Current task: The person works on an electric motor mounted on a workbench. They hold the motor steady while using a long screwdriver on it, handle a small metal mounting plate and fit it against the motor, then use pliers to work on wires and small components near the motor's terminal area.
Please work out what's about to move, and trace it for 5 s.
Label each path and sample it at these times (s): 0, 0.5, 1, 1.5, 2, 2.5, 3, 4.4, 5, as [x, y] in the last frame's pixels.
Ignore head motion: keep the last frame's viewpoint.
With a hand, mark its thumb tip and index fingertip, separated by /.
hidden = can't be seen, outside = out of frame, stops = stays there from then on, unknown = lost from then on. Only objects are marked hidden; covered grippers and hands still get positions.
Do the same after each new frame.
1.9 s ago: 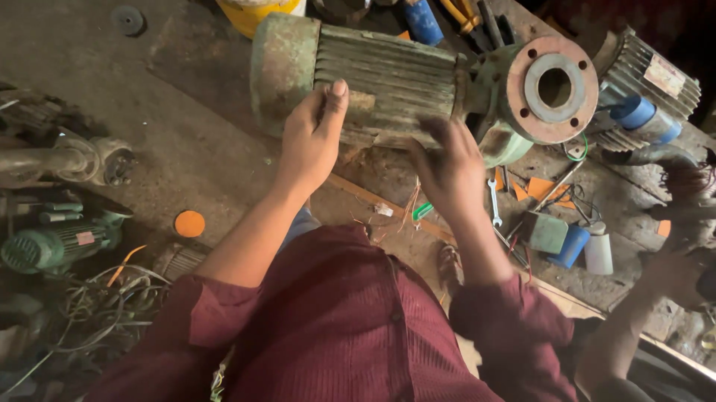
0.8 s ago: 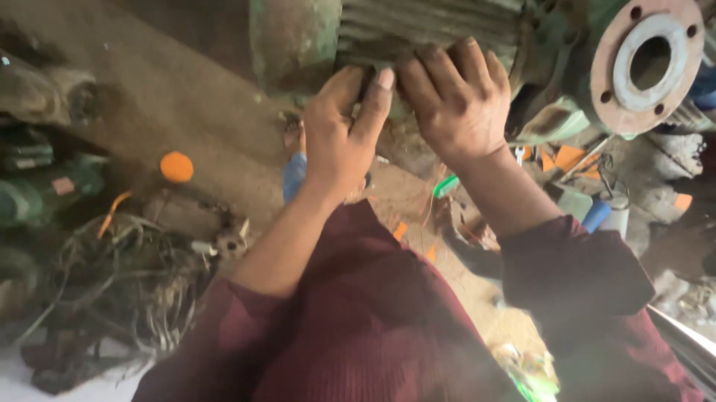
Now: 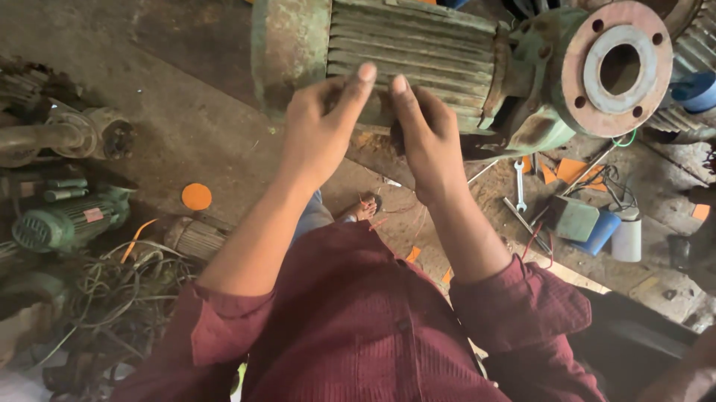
grey-green metal terminal box cover: [575, 220] [575, 220] [575, 220] [575, 220] [575, 220] [613, 230] [651, 234] hidden hidden
small black terminal block: hidden hidden hidden hidden hidden [565, 208] [565, 208] [655, 239] [599, 270]
red lead wires: [539, 248] [539, 248] [539, 248] [539, 248] [539, 248] [539, 248] [539, 248] [600, 291] [538, 269]
left hand: [368, 77]/[364, 106] [371, 79]/[371, 105] [363, 69]/[360, 93] [342, 140]/[323, 124] [333, 168]/[321, 152] [332, 182]/[323, 166] [352, 187]/[346, 169] [354, 189]/[352, 178] [480, 256]/[494, 240]
right hand: [403, 89]/[388, 114] [389, 91]/[384, 112] [386, 82]/[378, 100] [448, 226]/[454, 219] [589, 232]/[610, 232] [589, 224]/[617, 222] [632, 223]/[677, 228] [711, 245]/[702, 246] [560, 277]/[576, 264]

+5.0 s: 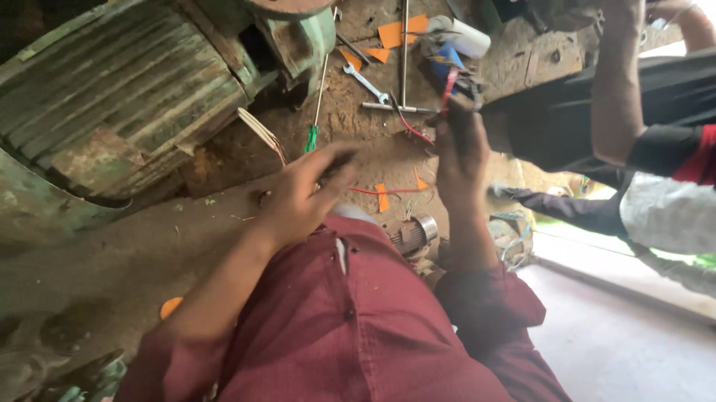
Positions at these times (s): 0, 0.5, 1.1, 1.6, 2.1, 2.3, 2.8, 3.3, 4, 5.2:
small black terminal block: [462, 89] [375, 121] [380, 120] [415, 111] [433, 108] [435, 106] [437, 102] [439, 106] [448, 108] [446, 107]
red lead wires: [416, 134] [416, 137] [417, 166] [441, 140] [454, 147] [450, 144] [445, 140] [440, 151] [442, 140] [376, 156]
blue cylindrical capacitor: [446, 61] [456, 69] [448, 66] [452, 44] [449, 51] stops
left hand: [351, 172]/[356, 146] [377, 113]/[384, 115] [394, 135]/[378, 111] [423, 134]/[396, 102] [442, 125]/[425, 85] [440, 124]/[412, 99] [433, 101]/[420, 103] [433, 95]/[421, 101] [444, 104]/[428, 108] [465, 114]/[432, 115]
right hand: [440, 124]/[442, 102] [367, 184]/[365, 159] [438, 97]/[447, 61] [452, 69]/[455, 46] [453, 110]/[437, 106] [457, 101]/[447, 103] [456, 93]/[445, 97] [453, 100]/[433, 102] [450, 129]/[429, 101] [456, 75]/[435, 97]

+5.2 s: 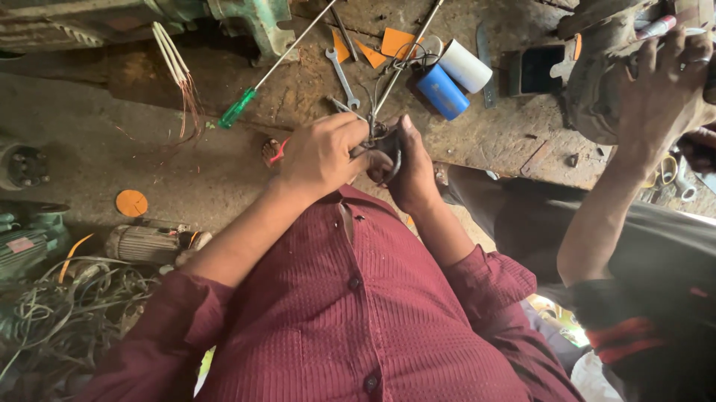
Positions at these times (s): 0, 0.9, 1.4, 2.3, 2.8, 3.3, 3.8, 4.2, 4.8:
small black terminal block: [381, 145] [357, 132] [361, 131] [328, 82] [314, 83] [309, 86] [306, 86] [322, 84] [374, 70]
red lead wires: [277, 154] [373, 160] [355, 183] [285, 152] [306, 156] [336, 149] [301, 172] [313, 170] [391, 136]
red-handled pliers: hidden hidden hidden hidden hidden hidden outside outside [695, 82]
left hand: [387, 162]/[351, 143] [363, 155]/[356, 133] [345, 127]/[350, 130] [309, 97]/[315, 100] [308, 83]/[310, 78] [298, 96]/[298, 99] [287, 106]/[287, 107] [302, 110]/[299, 113] [353, 67]/[357, 83]
right hand: [412, 118]/[384, 130] [384, 135]/[390, 103] [391, 138]/[404, 107] [679, 145]/[699, 134] outside outside [684, 192]/[682, 162] [611, 181]/[620, 162] [649, 136]/[681, 126]

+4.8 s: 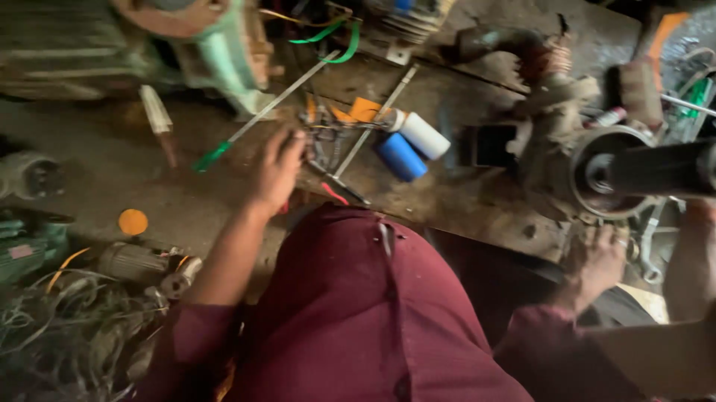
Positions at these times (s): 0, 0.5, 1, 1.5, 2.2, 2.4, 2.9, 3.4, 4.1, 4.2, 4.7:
small black terminal block: [321, 136] [330, 147] [327, 152] [318, 153] [307, 160] [310, 156] [316, 161] [315, 166] [297, 158] stops
red lead wires: [333, 194] [266, 197] [289, 152] [286, 154] [280, 162] [279, 161] [267, 159] [295, 197] [263, 197] [261, 199] [246, 212]
red-handled pliers: [613, 175] [457, 181] [324, 196] [308, 191] [301, 178] [301, 176] [297, 182] [335, 201] [297, 180] [296, 179] [291, 177]
left hand: [300, 133]/[306, 145] [291, 155]/[296, 157] [287, 155]/[291, 156] [276, 158]/[282, 154] [279, 160]/[284, 160] [278, 157]/[281, 159] [277, 158]/[273, 159] [308, 196]/[298, 186] [268, 166]/[274, 159] [268, 164]/[274, 158] [272, 140]/[276, 151]
right hand: [592, 218]/[624, 210] [454, 236]/[450, 184] [313, 245]/[314, 224] [296, 228]/[311, 209] [284, 197]/[281, 200] [282, 191]/[294, 194] [288, 206]/[289, 215] [324, 229]/[326, 230] [292, 195]/[287, 201] [291, 196]/[287, 200] [279, 192]/[279, 189]

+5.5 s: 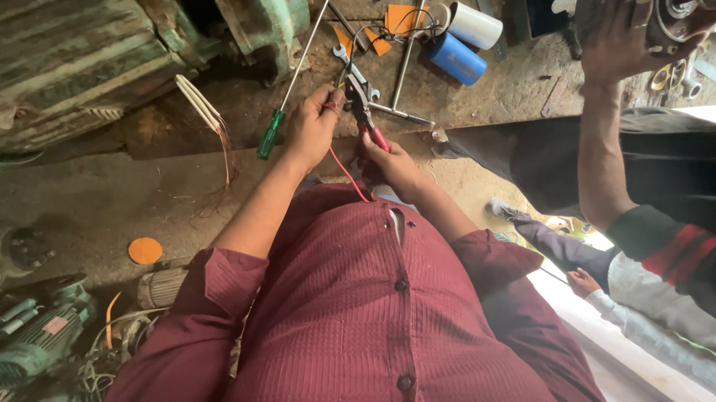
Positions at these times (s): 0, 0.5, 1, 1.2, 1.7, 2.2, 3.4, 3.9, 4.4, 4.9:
small black terminal block: [351, 95] [351, 86] [358, 95] [373, 90] [390, 87] [390, 87] [430, 88] [430, 90] [444, 108] [450, 126]
red lead wires: [346, 173] [342, 178] [343, 115] [340, 115] [359, 171] outside [507, 43] stops
red-handled pliers: [365, 115] [357, 115] [366, 109] [380, 94] [420, 128] [620, 39] [502, 41] [504, 54] [513, 85] [557, 99]
left hand: [348, 86]/[345, 96] [339, 99]/[333, 85] [375, 106]/[346, 109] [367, 91]/[348, 108] [345, 68]/[339, 102] [467, 3]/[437, 7] [463, 120]/[459, 89] [464, 79]/[457, 74] [485, 102]/[488, 83] [513, 131]/[521, 78]
right hand: [358, 129]/[355, 147] [354, 132]/[362, 127] [354, 130]/[353, 131] [359, 112]/[362, 124] [411, 155]/[399, 133] [565, 82]/[604, 62] [474, 84]/[470, 70] [467, 91]/[467, 86] [475, 120]/[477, 96] [487, 142]/[514, 109]

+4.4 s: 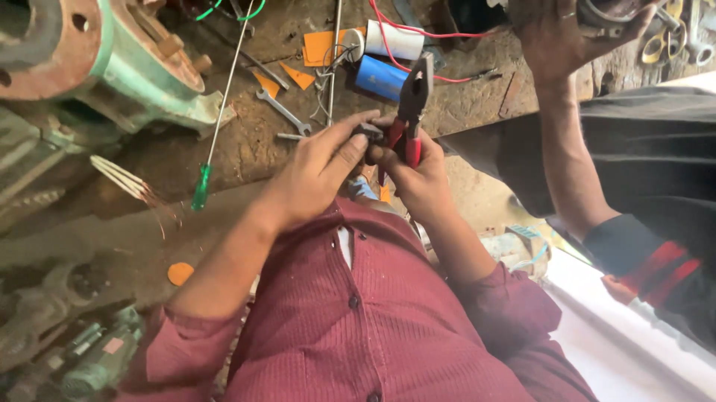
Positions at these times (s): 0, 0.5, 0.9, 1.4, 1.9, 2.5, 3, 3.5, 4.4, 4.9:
small black terminal block: [368, 134] [363, 157] [360, 161] [351, 156] [339, 139] [321, 124] [324, 106] [331, 101] [321, 88] [319, 97]
red-handled pliers: [412, 109] [444, 124] [431, 124] [402, 105] [416, 130] [392, 154] [389, 166] [374, 148] [365, 128] [357, 138]
left hand: [359, 142]/[372, 117] [367, 178]/[364, 124] [369, 188]/[364, 133] [338, 156]/[358, 126] [318, 141]/[329, 110] [295, 132]/[314, 95] [303, 128]/[321, 83] [307, 123]/[325, 82] [299, 118]/[307, 76] [290, 122]/[300, 82]
right hand: [378, 152]/[379, 126] [378, 178]/[401, 141] [383, 167]/[397, 138] [374, 145]/[374, 132] [367, 184]/[381, 149] [370, 191]/[381, 159] [403, 216]/[395, 188] [403, 199]/[385, 179] [410, 155]/[379, 149] [374, 178]/[372, 181]

